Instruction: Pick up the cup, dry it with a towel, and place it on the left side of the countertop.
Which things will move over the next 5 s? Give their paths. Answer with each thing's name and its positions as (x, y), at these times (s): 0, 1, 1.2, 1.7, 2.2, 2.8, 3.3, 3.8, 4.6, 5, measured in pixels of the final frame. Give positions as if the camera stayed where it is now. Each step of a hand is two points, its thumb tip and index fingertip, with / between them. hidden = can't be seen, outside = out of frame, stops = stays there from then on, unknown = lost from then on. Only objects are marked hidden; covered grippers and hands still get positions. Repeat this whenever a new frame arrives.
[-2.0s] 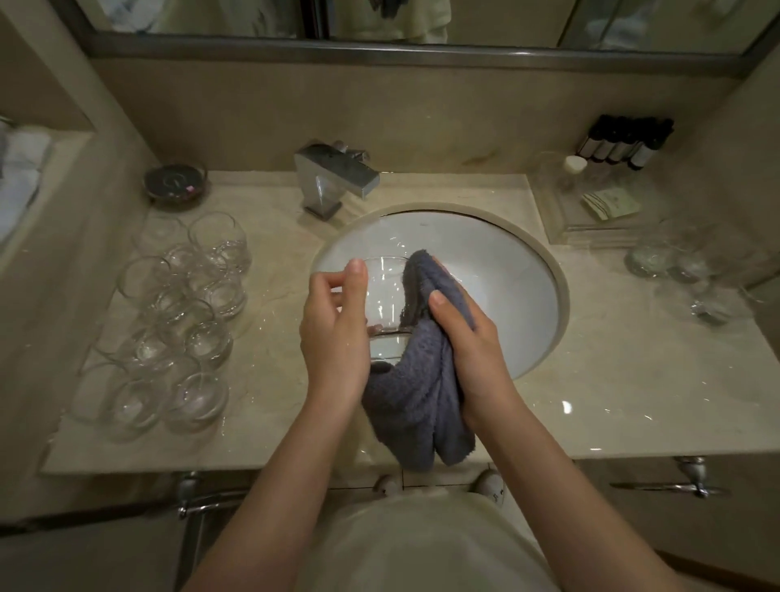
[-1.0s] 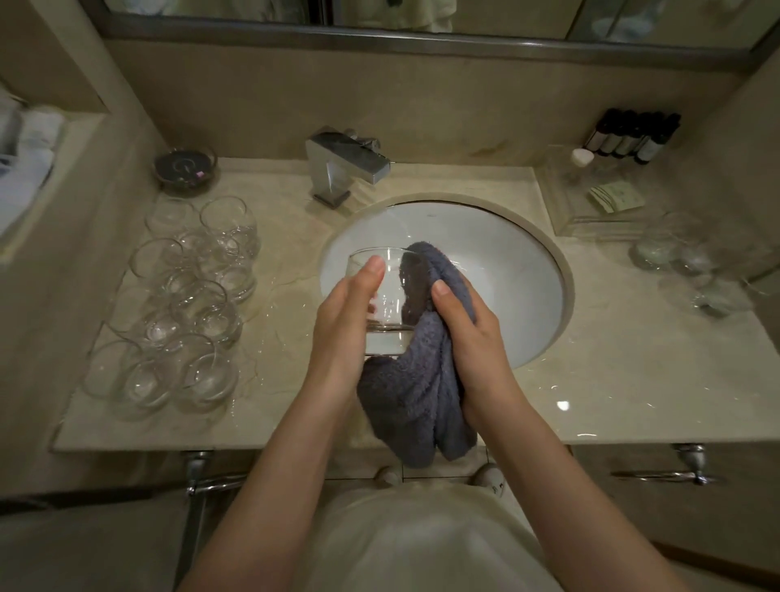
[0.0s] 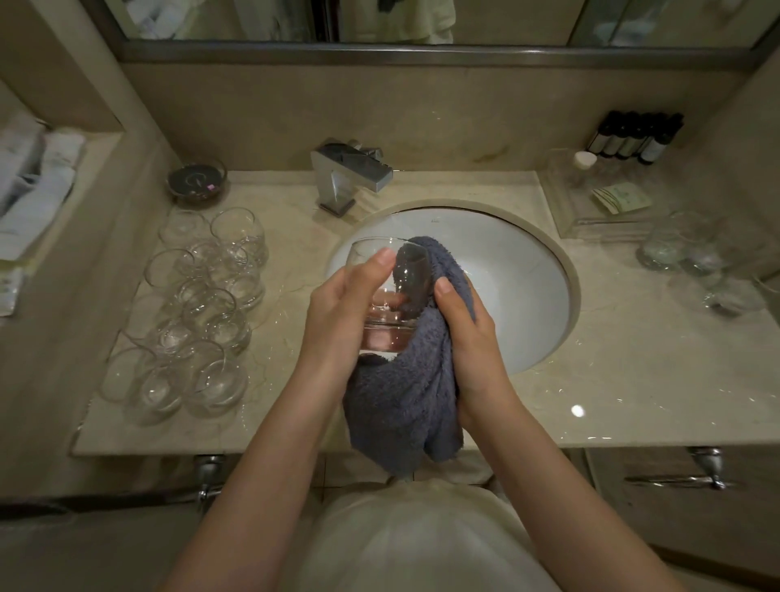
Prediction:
blue-gray towel: (412, 376) (491, 373) (487, 377) (475, 364) (440, 386) (432, 376) (420, 371) (412, 388) (402, 372) (422, 387)
clear glass cup: (389, 294) (386, 319) (380, 316) (362, 330) (362, 320) (358, 305) (369, 292) (369, 283) (367, 277) (371, 275)
left hand: (402, 252)/(399, 272) (415, 310)/(386, 286) (379, 273)/(377, 293) (365, 285)/(374, 305) (356, 261)/(346, 294) (334, 244)/(335, 276) (362, 242)/(358, 255) (378, 236)/(367, 239) (372, 219)/(363, 277) (371, 236)/(382, 242)
right hand: (431, 281)/(419, 266) (441, 330)/(427, 293) (432, 344)/(410, 306) (410, 354)/(379, 313) (360, 375)/(346, 332) (359, 352)/(337, 317) (366, 337)/(346, 310) (366, 307)/(346, 308) (358, 304)/(346, 304) (361, 301)/(354, 304)

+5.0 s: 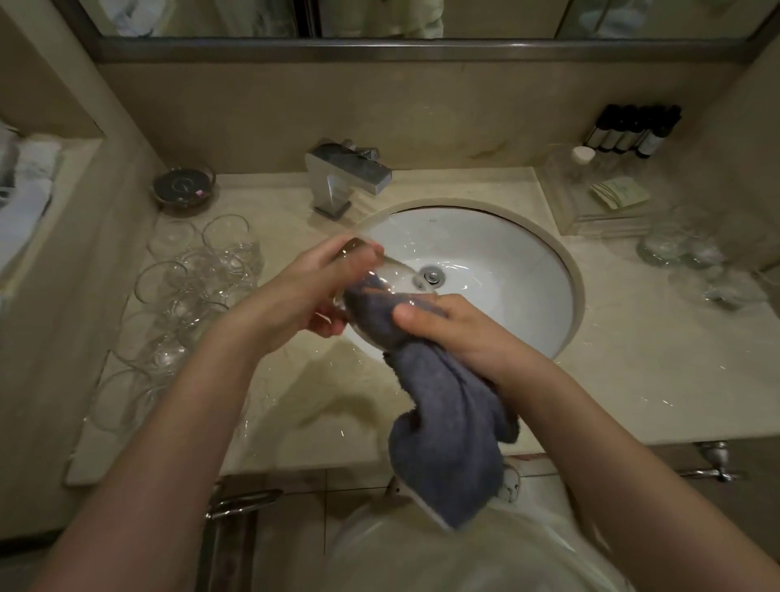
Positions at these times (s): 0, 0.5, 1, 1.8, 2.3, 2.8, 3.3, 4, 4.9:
blue-gray towel: (445, 409) (455, 374) (456, 374) (479, 390) (434, 365) (434, 356) (434, 359) (432, 360) (643, 356)
clear glass cup: (384, 290) (398, 274) (408, 283) (390, 331) (288, 274) (283, 247) (290, 249) (284, 251) (282, 251)
left hand: (386, 252)/(392, 254) (411, 220)/(407, 238) (437, 222)/(414, 248) (401, 319)/(426, 310) (300, 287)/(283, 236) (307, 266)/(276, 206) (312, 267)/(283, 216) (305, 273)/(270, 220) (557, 258)/(545, 238)
right hand: (376, 320)/(367, 321) (399, 303)/(387, 299) (404, 310)/(392, 300) (425, 333)/(404, 337) (417, 288)/(401, 295) (412, 287)/(401, 292) (409, 294)/(398, 297) (406, 298)/(394, 295) (655, 288)/(637, 288)

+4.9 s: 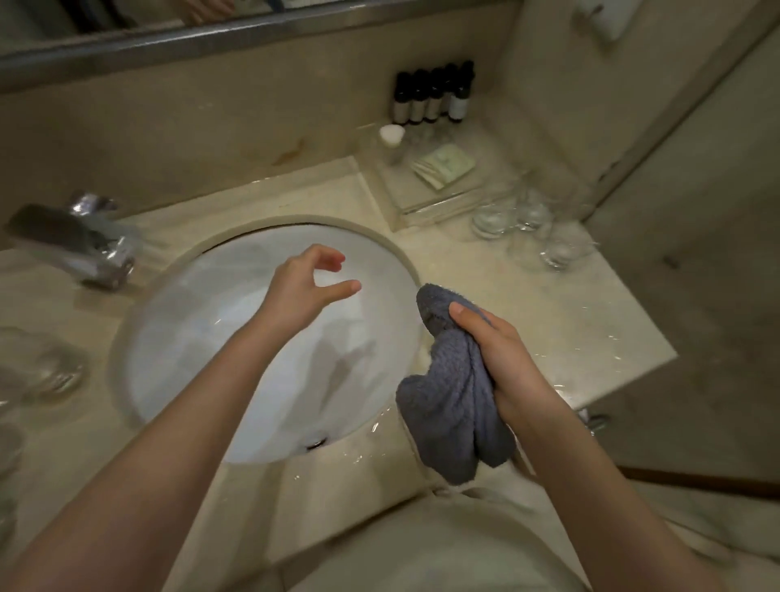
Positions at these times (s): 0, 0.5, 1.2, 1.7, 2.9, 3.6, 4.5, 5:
blue-gray towel: (451, 388) (599, 365) (647, 347) (618, 316) (240, 472) (243, 471) (237, 530) (213, 526)
clear glass cup: (565, 244) (565, 244) (550, 246) (535, 268) (220, 346) (226, 347) (193, 402) (180, 390)
left hand: (359, 283)/(345, 259) (536, 256)/(522, 234) (569, 257)/(559, 248) (546, 241)/(532, 248) (206, 336)/(219, 313) (193, 342)/(220, 317) (129, 430)/(193, 400) (60, 433)/(171, 382)
right hand: (448, 305)/(433, 307) (611, 289)/(592, 297) (646, 289)/(635, 293) (628, 269)/(623, 241) (226, 402)/(246, 330) (238, 387)/(258, 313) (229, 419)/(235, 367) (212, 410)/(208, 374)

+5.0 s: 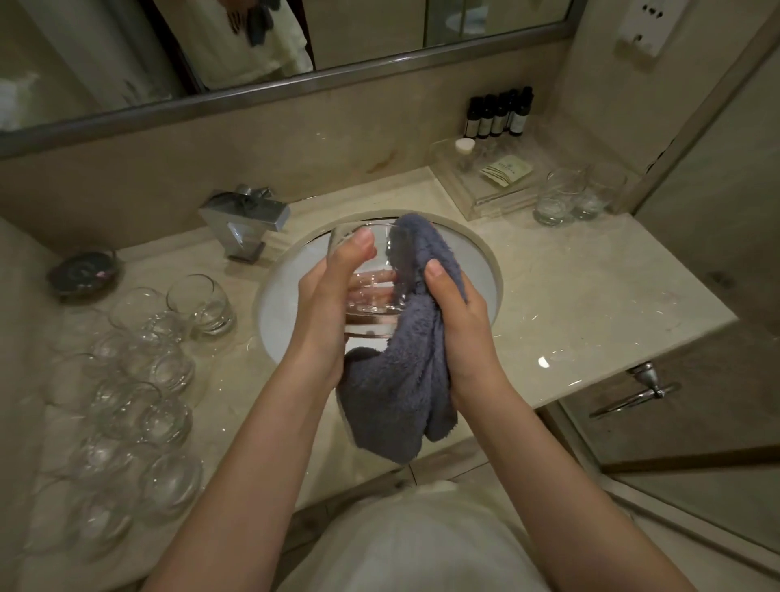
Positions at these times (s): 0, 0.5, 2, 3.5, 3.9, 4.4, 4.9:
blue-gray towel: (408, 354) (414, 348) (412, 332) (410, 375) (400, 363) (388, 349) (373, 376)
clear glass cup: (370, 278) (370, 271) (370, 262) (346, 281) (344, 281) (321, 267) (307, 285)
left hand: (376, 236)/(385, 254) (386, 232)/(378, 251) (419, 263)/(357, 237) (347, 241)/(337, 241) (342, 235)/(336, 241) (326, 229)/(318, 232) (309, 273)/(307, 246)
right hand: (420, 264)/(405, 254) (420, 252)/(407, 248) (421, 248)/(405, 242) (356, 300)/(338, 312) (356, 303)/(327, 309) (367, 245)/(337, 287) (335, 279)/(292, 312)

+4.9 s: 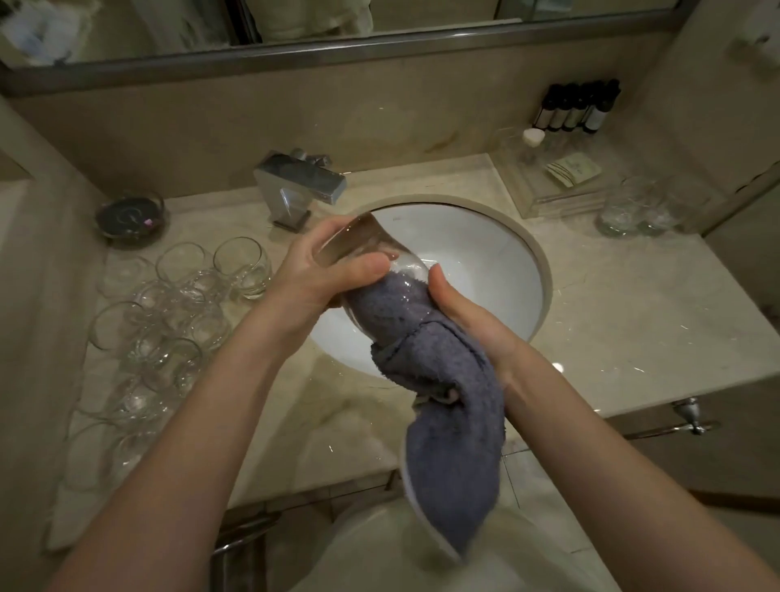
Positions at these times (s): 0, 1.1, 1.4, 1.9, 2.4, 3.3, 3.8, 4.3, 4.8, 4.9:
blue-gray towel: (445, 385) (445, 377) (453, 382) (423, 375) (414, 379) (416, 389) (404, 373) (392, 384) (385, 391) (386, 390)
clear glass cup: (378, 273) (372, 323) (359, 324) (335, 314) (342, 307) (319, 362) (251, 319) (247, 298) (243, 305) (243, 305)
left hand: (388, 264)/(378, 231) (349, 248)/(357, 288) (334, 287)/(346, 281) (321, 271)/(322, 268) (302, 230)/(333, 276) (322, 359)/(361, 334) (275, 348)/(250, 281) (278, 314)/(234, 264) (274, 319)/(227, 275) (275, 320)/(228, 276)
right hand: (424, 278)/(360, 301) (384, 338)/(356, 342) (385, 323)/(369, 351) (355, 331)/(336, 335) (348, 321)/(337, 333) (370, 338)/(341, 358) (389, 314)/(358, 325) (372, 320)/(351, 339) (359, 327)/(344, 341) (362, 329)/(346, 340)

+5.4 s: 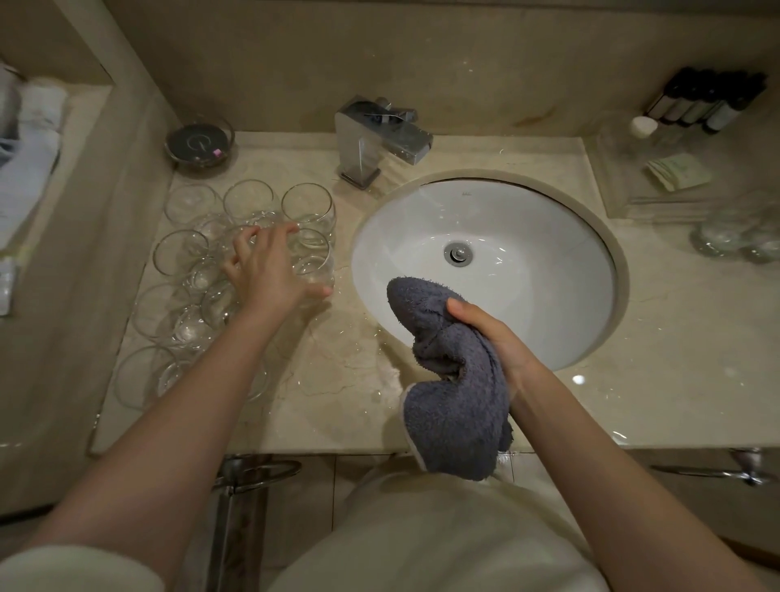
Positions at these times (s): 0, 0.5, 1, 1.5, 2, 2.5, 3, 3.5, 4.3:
blue-gray towel: (457, 376) (496, 375) (704, 363) outside outside outside (688, 339) (550, 358) (546, 348)
clear glass cup: (723, 229) (723, 229) (723, 229) (723, 229) (721, 232) (713, 250) (597, 264) (519, 255) (505, 265)
left hand: (334, 285)/(294, 225) (388, 256)/(365, 218) (613, 268)/(592, 255) (766, 248)/(746, 222) (740, 241)/(738, 234) (734, 233)/(709, 240) (666, 236)/(600, 231) (564, 204)/(530, 219) (597, 237)/(517, 214)
right hand: (446, 307)/(421, 317) (497, 305)/(472, 310) (747, 298)/(699, 299) outside outside outside (676, 286)/(712, 231) (586, 272)/(563, 244) (565, 274)/(573, 234)

